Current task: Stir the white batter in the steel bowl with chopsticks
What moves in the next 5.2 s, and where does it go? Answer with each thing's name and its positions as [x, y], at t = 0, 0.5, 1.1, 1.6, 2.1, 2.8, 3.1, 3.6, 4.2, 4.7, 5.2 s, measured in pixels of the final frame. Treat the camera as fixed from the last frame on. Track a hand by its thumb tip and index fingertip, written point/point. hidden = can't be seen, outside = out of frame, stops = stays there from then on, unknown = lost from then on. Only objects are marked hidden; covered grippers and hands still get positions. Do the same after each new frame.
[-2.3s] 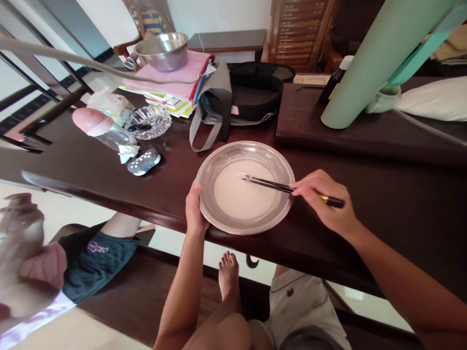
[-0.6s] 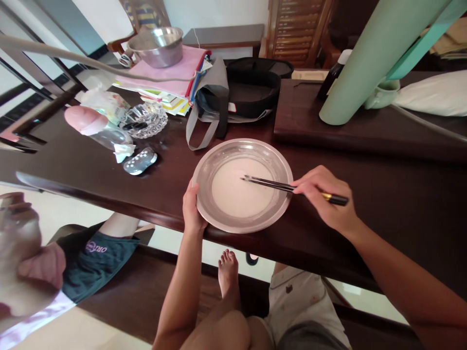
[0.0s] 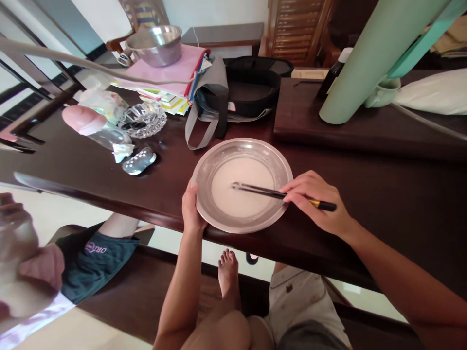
pair of black chopsticks with gold bands: [284, 195] [304, 193] [302, 190] [286, 198] [303, 191] [304, 196] [307, 194] [284, 198] [291, 199] [297, 189] [288, 201]
right hand: [297, 193]/[291, 204] [306, 186]/[298, 201] [306, 185]/[298, 200] [299, 191]/[293, 203] [306, 186]/[299, 201] [307, 187]/[299, 202] [309, 186]/[300, 202] [298, 194]/[290, 204] [299, 192]/[292, 203] [303, 187]/[294, 199] [298, 193]/[291, 205]

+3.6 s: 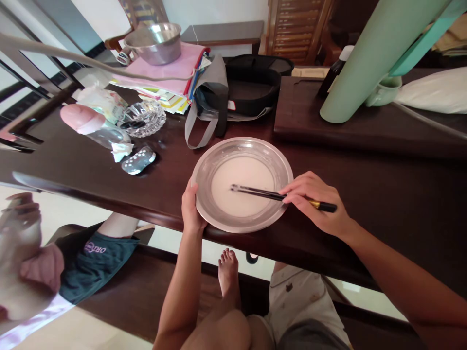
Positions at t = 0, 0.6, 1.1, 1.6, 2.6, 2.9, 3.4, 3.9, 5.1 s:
pair of black chopsticks with gold bands: [284, 197] [292, 198] [297, 189] [288, 200] [288, 200] [293, 198] [301, 189] [292, 200] [302, 194]
right hand: [298, 193]/[291, 204] [300, 192]/[292, 203] [303, 187]/[294, 199] [299, 192]/[291, 204] [300, 192]/[293, 204] [300, 192]/[294, 203] [305, 187]/[297, 200] [302, 192]/[295, 205] [305, 188]/[297, 203]

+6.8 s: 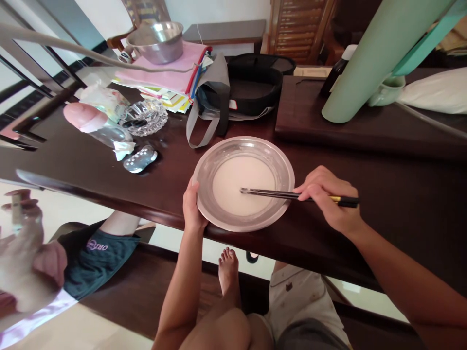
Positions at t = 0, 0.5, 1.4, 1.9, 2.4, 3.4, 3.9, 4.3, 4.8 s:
pair of black chopsticks with gold bands: [300, 196] [288, 191] [286, 198] [302, 189] [284, 192] [285, 195] [302, 193] [294, 199] [294, 187]

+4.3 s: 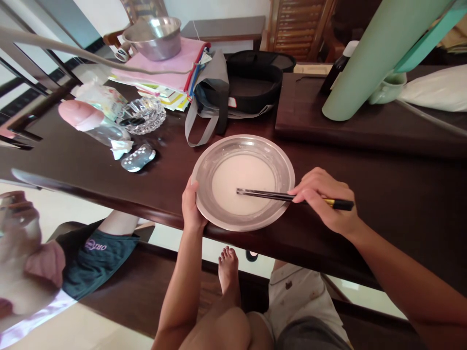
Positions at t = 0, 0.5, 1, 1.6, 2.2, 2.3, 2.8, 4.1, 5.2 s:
pair of black chopsticks with gold bands: [295, 198] [295, 186] [292, 197] [300, 195] [305, 191] [289, 196] [302, 188] [303, 187] [298, 196]

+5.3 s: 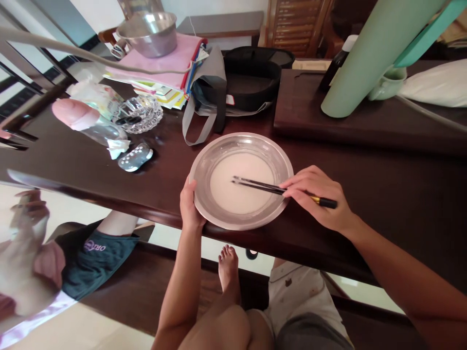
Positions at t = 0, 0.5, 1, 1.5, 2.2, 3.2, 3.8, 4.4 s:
pair of black chopsticks with gold bands: [285, 192] [305, 192] [288, 186] [303, 191] [297, 193] [289, 193] [297, 192] [306, 193]
right hand: [297, 189]/[290, 199] [305, 185]/[296, 200] [301, 185]/[293, 196] [307, 182]/[298, 197] [305, 184]/[297, 198] [303, 186]/[295, 198] [304, 184]/[297, 197] [309, 182]/[298, 198]

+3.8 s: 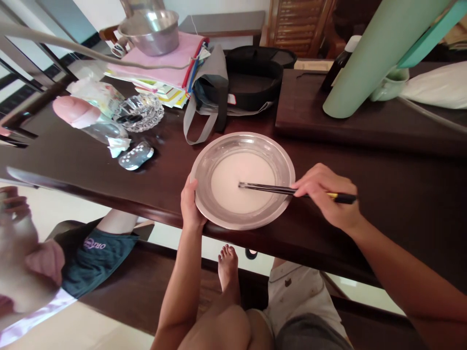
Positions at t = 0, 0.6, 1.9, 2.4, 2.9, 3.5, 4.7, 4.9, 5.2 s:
pair of black chopsticks with gold bands: [298, 192] [307, 193] [301, 197] [302, 188] [304, 195] [314, 186] [299, 184] [296, 193] [300, 192]
right hand: [305, 183]/[298, 197] [310, 181]/[299, 197] [309, 185]/[300, 200] [313, 185]/[303, 197] [311, 185]/[303, 198] [318, 175]/[308, 191] [311, 180]/[301, 191] [309, 183]/[300, 196] [309, 184]/[300, 196]

